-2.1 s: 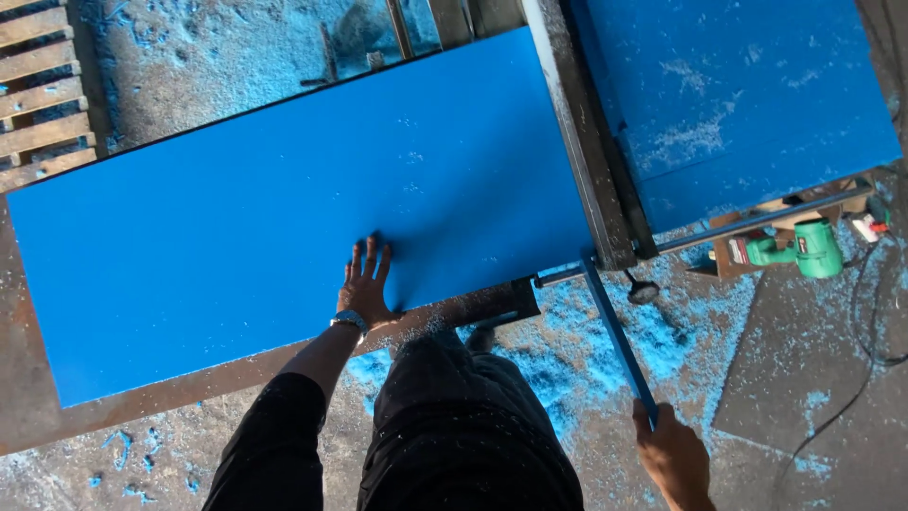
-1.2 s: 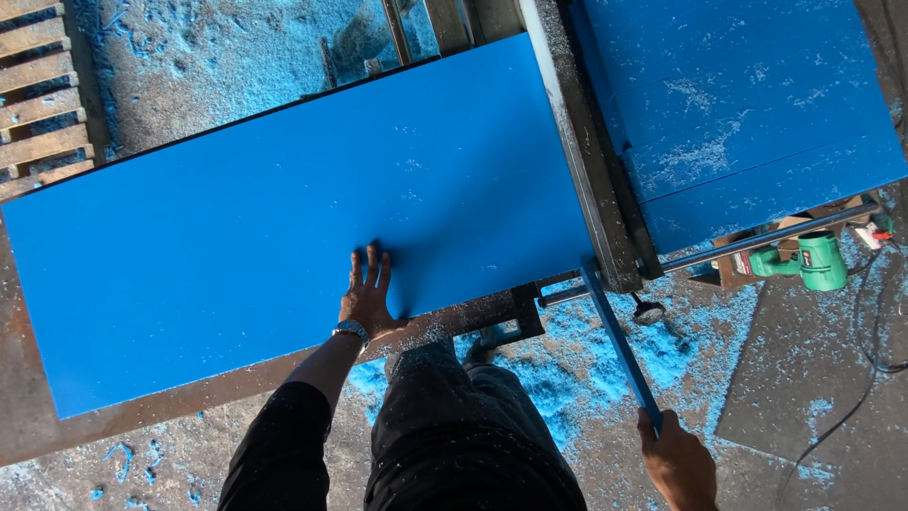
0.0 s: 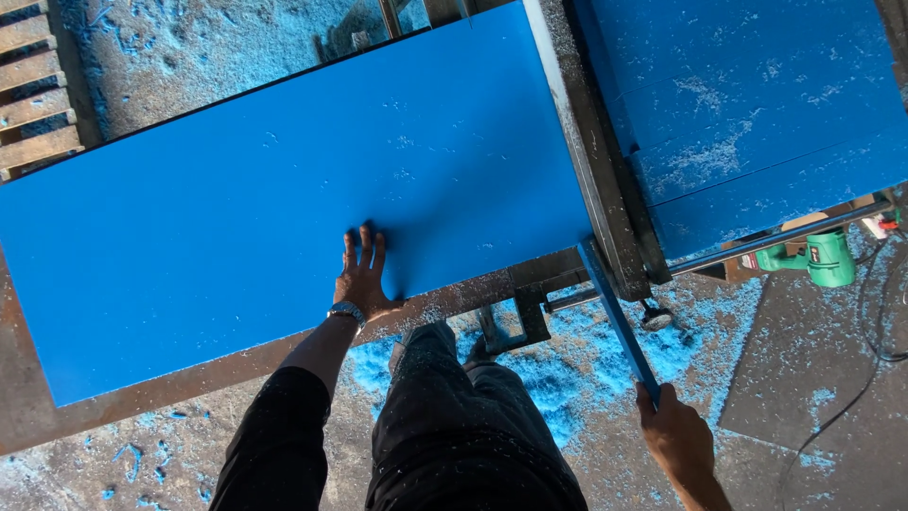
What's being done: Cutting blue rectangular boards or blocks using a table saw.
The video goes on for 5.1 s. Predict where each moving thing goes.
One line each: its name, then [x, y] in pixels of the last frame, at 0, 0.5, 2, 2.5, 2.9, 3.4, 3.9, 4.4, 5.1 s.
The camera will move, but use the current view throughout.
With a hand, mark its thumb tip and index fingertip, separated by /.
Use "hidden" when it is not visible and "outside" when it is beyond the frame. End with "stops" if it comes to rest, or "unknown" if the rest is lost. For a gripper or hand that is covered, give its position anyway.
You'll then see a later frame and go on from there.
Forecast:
large blue plastic board: [298, 209] [317, 193] [338, 166] [332, 148] [349, 147] [332, 142] [296, 128] [291, 111] [394, 92]
thin blue push stick: [620, 325] [620, 313] [611, 268] [612, 247] [611, 256] [596, 199] [581, 161] [418, 98] [402, 79]
narrow blue rectangular block: hidden hidden hidden hidden hidden [527, 94] [515, 60] [525, 71] [526, 83]
brown metal sliding saw table: [234, 368] [241, 355] [256, 314] [253, 295] [266, 291] [261, 272] [228, 263] [239, 257] [428, 190]
left hand: [405, 301]/[380, 236] [403, 296]/[379, 230] [397, 266]/[372, 196] [401, 253]/[374, 183] [404, 260]/[379, 191] [402, 260]/[379, 193] [379, 249]/[357, 191] [398, 254]/[370, 209] [405, 184]/[380, 151]
right hand: [639, 397]/[658, 413] [636, 390]/[653, 406] [620, 346]/[641, 365] [621, 330]/[643, 348] [621, 340]/[642, 355] [603, 292]/[621, 311] [581, 262]/[602, 282] [433, 217]/[452, 219] [510, 85]/[540, 40]

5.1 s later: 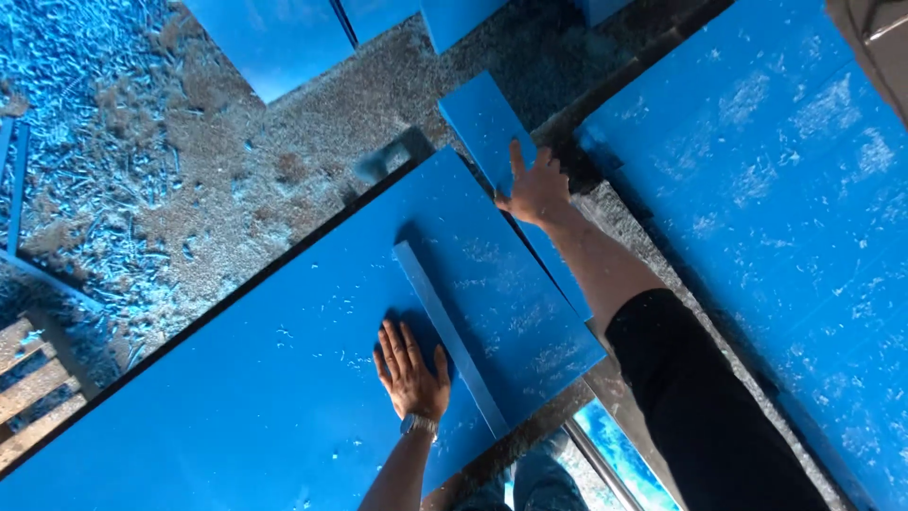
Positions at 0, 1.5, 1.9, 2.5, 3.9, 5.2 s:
large blue plastic board: [319, 383] [319, 383] [319, 383] [319, 383] [300, 358] [344, 474]
thin blue push stick: [451, 338] [451, 338] [451, 338] [451, 338] [461, 330] [527, 408]
narrow blue rectangular block: [519, 192] [864, 458] [799, 424] [860, 458] outside outside
brown metal sliding saw table: [518, 440] [518, 440] [518, 440] [518, 440] outside outside
right hand: [500, 193]/[516, 141] [768, 438]/[803, 378] [701, 401]/[733, 347] [743, 406]/[782, 354] [444, 417]/[484, 397] [549, 486]/[582, 466]

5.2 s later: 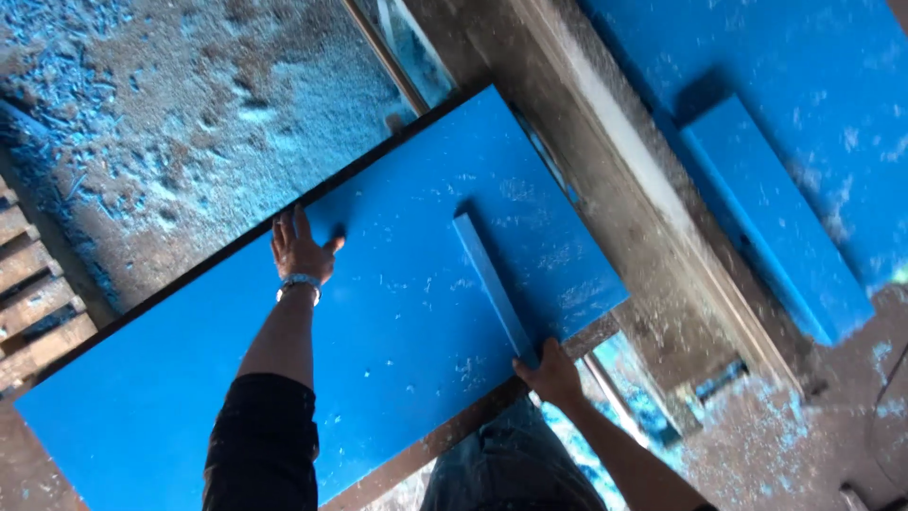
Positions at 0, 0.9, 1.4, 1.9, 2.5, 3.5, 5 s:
large blue plastic board: [333, 319] [344, 404] [319, 392] [207, 428] [179, 411] [249, 390] [256, 372]
thin blue push stick: [497, 295] [527, 335] [505, 294] stops
brown metal sliding saw table: [397, 468] outside outside stops
left hand: [344, 238]/[298, 207] [460, 384]/[407, 349] [380, 391]/[333, 367] outside outside [84, 491]/outside [109, 469]/[36, 479]
right hand: [512, 363]/[543, 354] [553, 376]/[582, 383] [568, 345]/[581, 338] [330, 506]/[274, 455] [314, 508]/[232, 473] [330, 466]/[263, 460] [350, 456]/[326, 411]

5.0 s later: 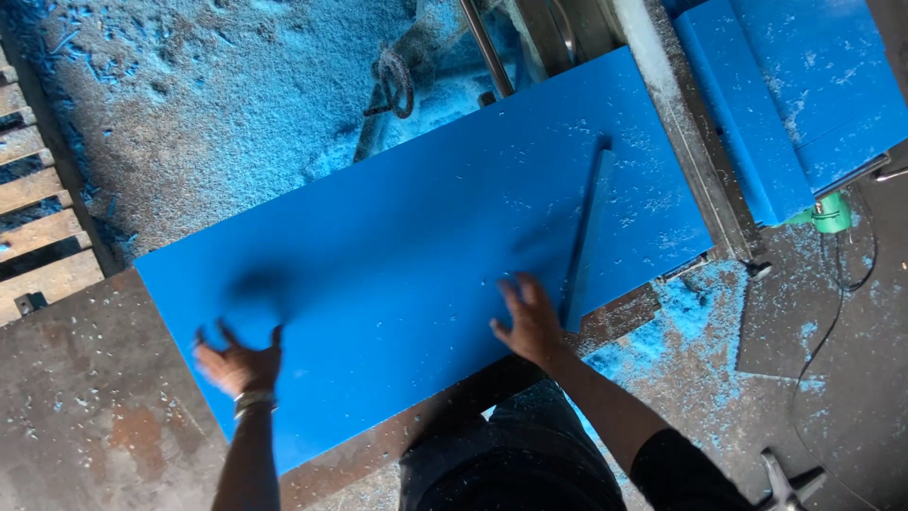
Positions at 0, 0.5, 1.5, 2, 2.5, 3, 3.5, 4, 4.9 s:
large blue plastic board: [426, 255] [450, 255] [492, 246] [486, 244] [473, 245] [471, 239] [473, 230] [467, 225] [491, 205]
thin blue push stick: [589, 238] [582, 230] [714, 317] [718, 322] [716, 318] [711, 312] [713, 301] [710, 291] [720, 276]
brown metal sliding saw table: [106, 397] [106, 397] [509, 416] [495, 413] [478, 410] [477, 406] [472, 397] [474, 393] [482, 357]
left hand: [289, 319]/[222, 320] [584, 317]/[565, 264] [589, 298]/[559, 253] [558, 320]/[534, 264] [551, 320]/[533, 262] [547, 315]/[529, 258] [542, 308]/[525, 249] [538, 299]/[521, 240] [539, 280]/[521, 220]
right hand: [497, 336]/[488, 292] [608, 303]/[618, 297] [770, 370]/[782, 379] [770, 374]/[785, 386] [764, 372]/[778, 382] [755, 368]/[769, 377] [754, 359]/[768, 369] [748, 347]/[761, 357] [751, 333]/[766, 338]

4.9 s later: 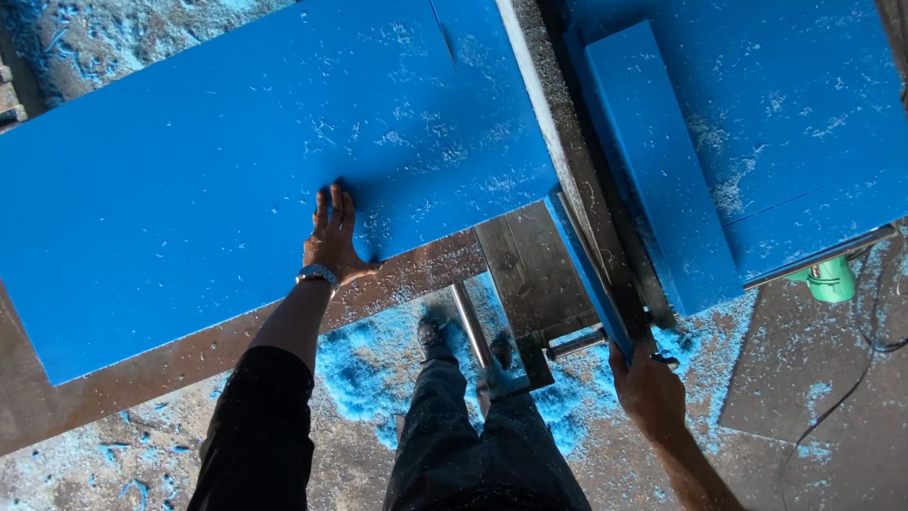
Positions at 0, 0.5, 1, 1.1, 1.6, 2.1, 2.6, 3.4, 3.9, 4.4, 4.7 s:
large blue plastic board: [284, 173] [276, 164] [272, 156] [275, 154] [250, 159] [251, 169] [236, 165] stops
thin blue push stick: [589, 277] [592, 270] [591, 259] [590, 260] [578, 245] [567, 204] [528, 202] [386, 70] stops
narrow blue rectangular block: hidden hidden hidden hidden [480, 68] [474, 41] [488, 34] [477, 37] outside [657, 67] [672, 110]
brown metal sliding saw table: [177, 362] [169, 368] [157, 355] [160, 353] [165, 356] [161, 349] [140, 324] [354, 273] stops
left hand: [377, 267]/[346, 194] [379, 263]/[343, 185] [381, 257]/[345, 182] [381, 257]/[344, 183] [378, 257]/[342, 185] [377, 258]/[346, 189] [378, 256]/[340, 193] [390, 204]/[354, 143] [385, 217]/[348, 160] [361, 207]/[331, 150] [358, 207]/[328, 150]
right hand: [612, 354]/[636, 361] [616, 345]/[639, 359] [610, 339]/[638, 351] [608, 343]/[638, 354] [599, 325]/[621, 344] [583, 281]/[611, 300] [546, 309]/[556, 309] [466, 110]/[496, 67] [440, 47]/outside [607, 160]/[658, 83] [600, 196]/[636, 130]

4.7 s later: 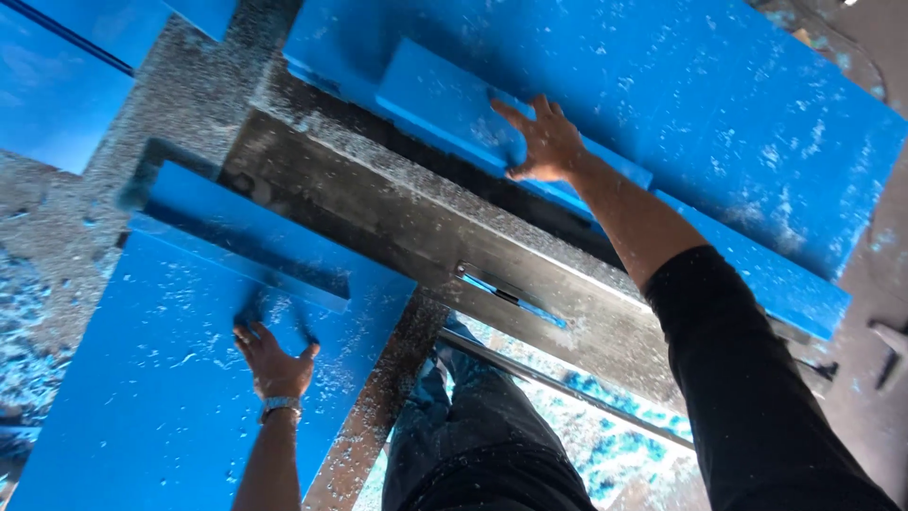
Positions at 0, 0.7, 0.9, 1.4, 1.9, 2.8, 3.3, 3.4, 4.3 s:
large blue plastic board: [191, 405] [191, 405] [191, 405] [205, 427] [183, 452] [177, 480] [188, 463] [194, 466] [222, 449]
thin blue push stick: [237, 264] [237, 264] [237, 264] [237, 264] [221, 227] [255, 336] [286, 332] [293, 329] [323, 328]
narrow blue rectangular block: [511, 131] [506, 161] [442, 203] outside outside outside outside outside hidden
brown metal sliding saw table: [362, 433] [362, 433] [362, 433] outside outside outside outside outside outside
left hand: [320, 346]/[253, 326] [331, 336]/[273, 318] [327, 344]/[282, 328] [226, 497]/[171, 504] outside outside outside outside outside
right hand: [508, 179]/[493, 103] [535, 178]/[535, 102] [514, 177]/[525, 98] [332, 282]/[338, 227] [279, 240]/[304, 202] [298, 381]/[310, 350] [321, 386]/[336, 357] [325, 384]/[342, 353] [353, 396]/[360, 371]

